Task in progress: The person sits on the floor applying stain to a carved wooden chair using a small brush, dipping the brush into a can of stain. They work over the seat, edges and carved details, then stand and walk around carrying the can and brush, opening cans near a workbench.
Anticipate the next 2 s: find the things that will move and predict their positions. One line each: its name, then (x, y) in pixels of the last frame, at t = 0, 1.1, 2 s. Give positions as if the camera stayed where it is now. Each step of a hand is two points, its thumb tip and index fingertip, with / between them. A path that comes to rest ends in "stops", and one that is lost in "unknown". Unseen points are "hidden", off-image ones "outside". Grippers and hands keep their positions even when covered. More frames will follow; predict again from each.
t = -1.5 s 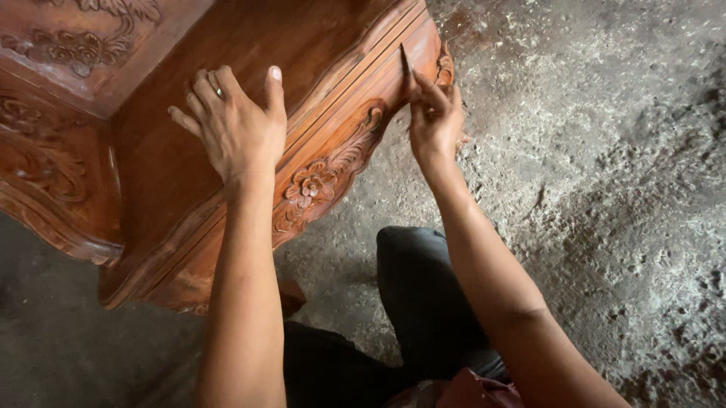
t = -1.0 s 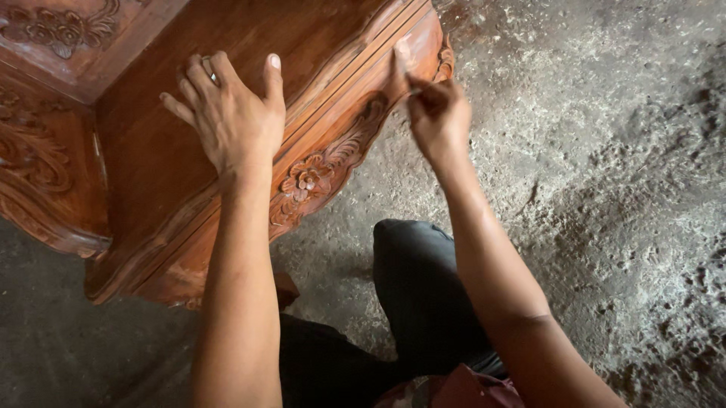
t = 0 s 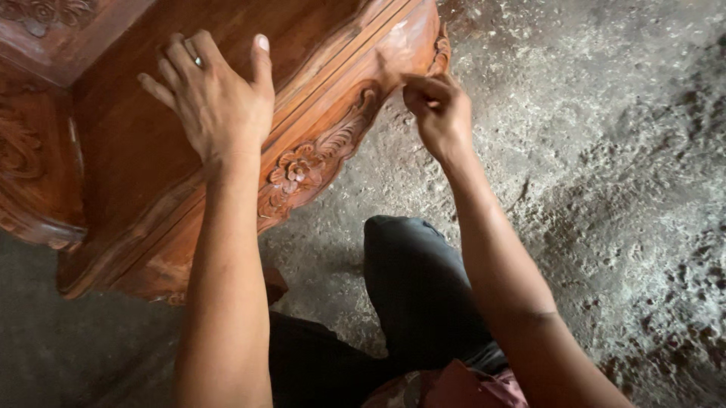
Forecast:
small knife with dark handle: (391, 70) (429, 91) hidden
left hand: (258, 41)/(203, 40) (250, 43)/(200, 40) (253, 34)/(183, 22)
right hand: (422, 87)/(418, 65) (422, 102)/(423, 72) (444, 114)/(440, 93)

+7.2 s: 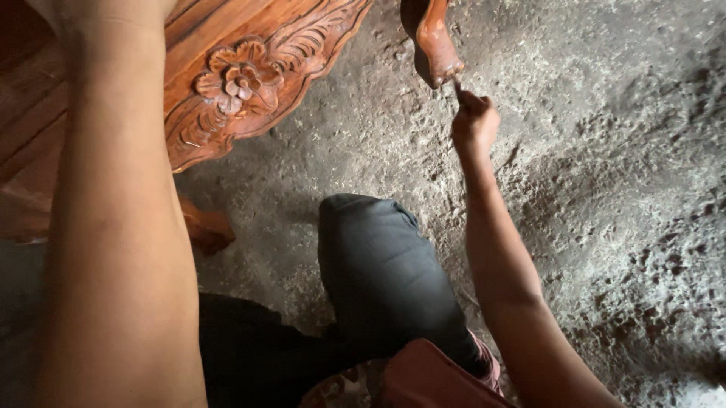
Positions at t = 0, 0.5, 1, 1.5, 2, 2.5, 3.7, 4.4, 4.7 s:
small knife with dark handle: (458, 91) (423, 127) (418, 48) hidden hidden hidden hidden hidden hidden
yellow-labelled can of stain: hidden hidden (344, 226) (344, 226) (355, 225) (477, 188) hidden hidden hidden
round metal can lid: hidden hidden hidden outside outside (209, 24) hidden hidden hidden
right hand: (464, 92)/(459, 82) (429, 130)/(424, 122) (417, 63)/(409, 69) (343, 190)/(344, 200) (358, 199)/(357, 203) (497, 160)/(479, 155) unknown

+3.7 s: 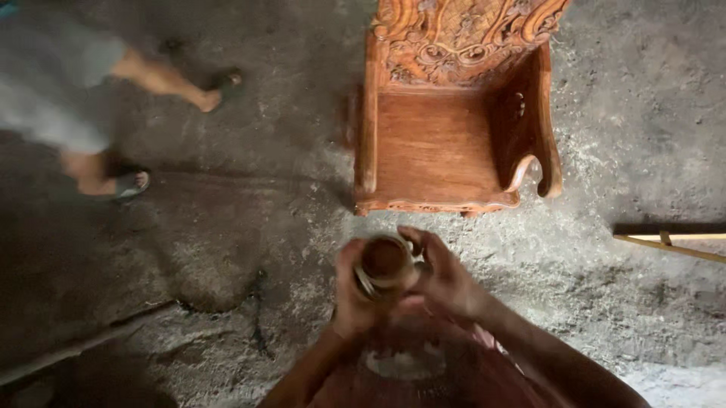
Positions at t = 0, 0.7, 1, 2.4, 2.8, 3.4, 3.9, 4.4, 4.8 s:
small knife with dark handle: hidden (386, 146) (370, 138) (309, 168) (320, 161) (370, 199) (394, 200) (363, 177) (300, 181)
yellow-labelled can of stain: (386, 261) (371, 166) (365, 146) (229, 166) (242, 150) (339, 216) (351, 214) (291, 194) (228, 185)
round metal can lid: (365, 281) (355, 179) (353, 142) (218, 163) (230, 147) (332, 216) (319, 211) hidden hidden
left hand: (404, 290)/(363, 247) (388, 204)/(345, 140) (382, 171)/(348, 106) (246, 184)/(238, 151) (264, 177)/(252, 135) (335, 243)/(347, 195) (327, 219)/(351, 180) (306, 235)/(302, 168) (252, 224)/(247, 169)
right hand: (403, 276)/(406, 230) (358, 197)/(355, 165) (348, 175)/(350, 152) (311, 177)/(315, 171) (320, 180)/(317, 186) (348, 214)/(354, 205) (360, 211)/(371, 208) (351, 190)/(342, 184) (311, 197)/(307, 187)

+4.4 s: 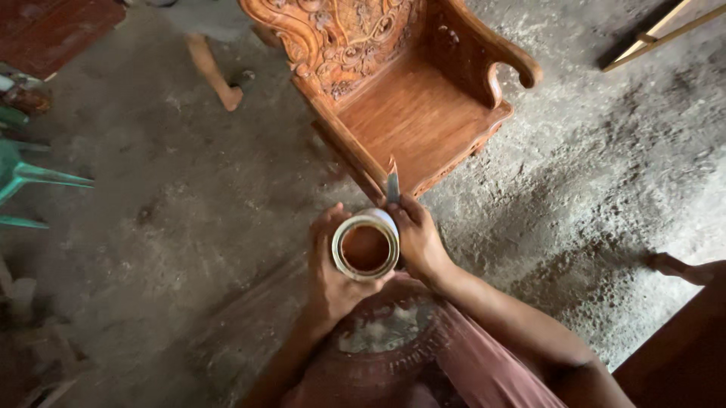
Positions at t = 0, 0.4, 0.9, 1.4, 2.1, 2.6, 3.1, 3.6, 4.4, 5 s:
small knife with dark handle: (392, 186) (348, 230) (313, 268) (323, 239) (327, 230) (401, 83) (420, 21) (377, 53) (315, 161) (315, 202)
yellow-labelled can of stain: (366, 244) (315, 280) (284, 280) (268, 281) (236, 286) (213, 215) (209, 156) (198, 168) (166, 221) (236, 232)
left hand: (395, 268)/(351, 217) (341, 296)/(301, 256) (306, 290)/(267, 261) (293, 298)/(254, 262) (262, 301)/(234, 273) (235, 223)/(200, 206) (229, 169)/(193, 144) (216, 177)/(181, 163) (182, 232)/(157, 216) (255, 258)/(232, 212)
right hand: (392, 204)/(380, 206) (368, 236)/(358, 231) (347, 262)/(316, 260) (339, 246)/(336, 243) (340, 247)/(338, 236) (398, 92)/(396, 84) (418, 19)/(413, 12) (369, 58)/(371, 40) (317, 165)/(313, 154) (320, 230)/(320, 227)

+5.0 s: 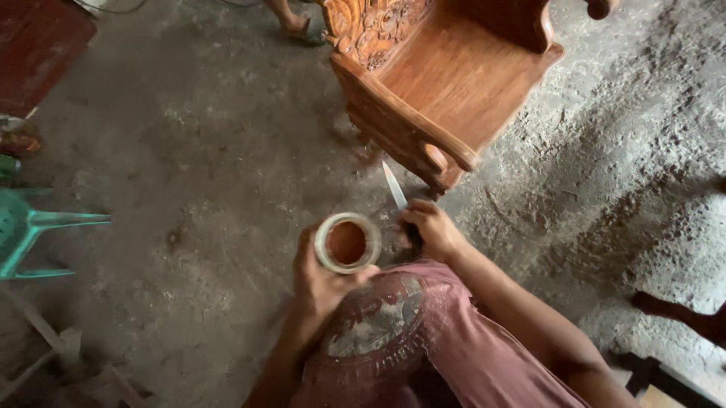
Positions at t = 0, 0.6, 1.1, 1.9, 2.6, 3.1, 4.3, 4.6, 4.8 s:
small knife with dark handle: (396, 190) (427, 197) (441, 189) (509, 172) (487, 170) (480, 167) (448, 181) (454, 181) (460, 179)
yellow-labelled can of stain: (347, 243) (432, 246) (475, 248) (510, 225) (480, 223) (481, 212) (445, 233) (453, 233) (459, 231)
round metal can lid: hidden (462, 244) (500, 247) (520, 220) (478, 220) (472, 208) (431, 233) (439, 232) (445, 230)
left hand: (376, 268)/(336, 219) (498, 278)/(473, 203) (515, 266)/(520, 228) outside (536, 253)/(516, 179) (505, 246)/(505, 169) (478, 253)/(466, 202) (489, 252)/(479, 201) (497, 250)/(489, 198)
right hand: (410, 221)/(406, 217) (438, 223)/(422, 225) (454, 224)/(442, 219) (507, 197)/(478, 207) (499, 198)/(471, 194) (481, 189)/(464, 185) (445, 203)/(436, 202) (450, 203)/(444, 202) (455, 200)/(448, 201)

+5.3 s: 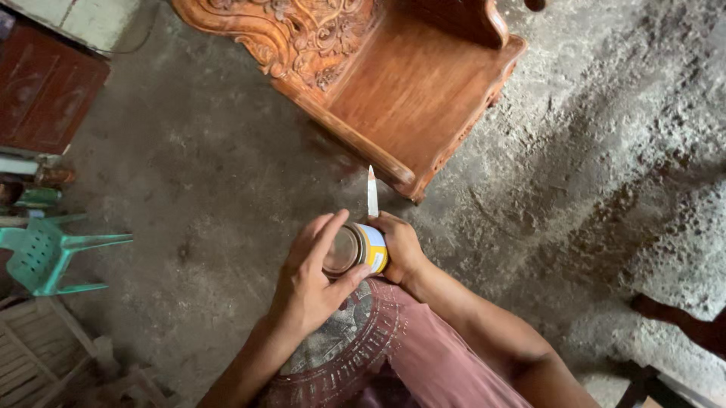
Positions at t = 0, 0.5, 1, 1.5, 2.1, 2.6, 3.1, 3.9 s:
small knife with dark handle: (372, 196) (362, 195) (392, 179) (439, 184) (395, 171) (378, 192) (340, 248) (235, 292)
yellow-labelled can of stain: (356, 249) (347, 249) (392, 234) (428, 236) (346, 205) (348, 260) (319, 331) (182, 359)
round metal can lid: (343, 248) (336, 249) (392, 235) (444, 239) (346, 203) (347, 260) (318, 331) hidden
left hand: (368, 269)/(342, 208) (364, 282)/(341, 215) (287, 210)/(274, 187) (279, 99)/(276, 84) (295, 228)/(300, 169) (308, 308)/(307, 262) (298, 381)/(288, 347) (191, 386)/(184, 340)
right hand: (370, 217)/(362, 217) (364, 216)/(357, 218) (402, 202)/(383, 207) (428, 209)/(409, 204) (386, 207)/(387, 197) (377, 231)/(374, 221) (349, 271)/(337, 269) (232, 337)/(233, 318)

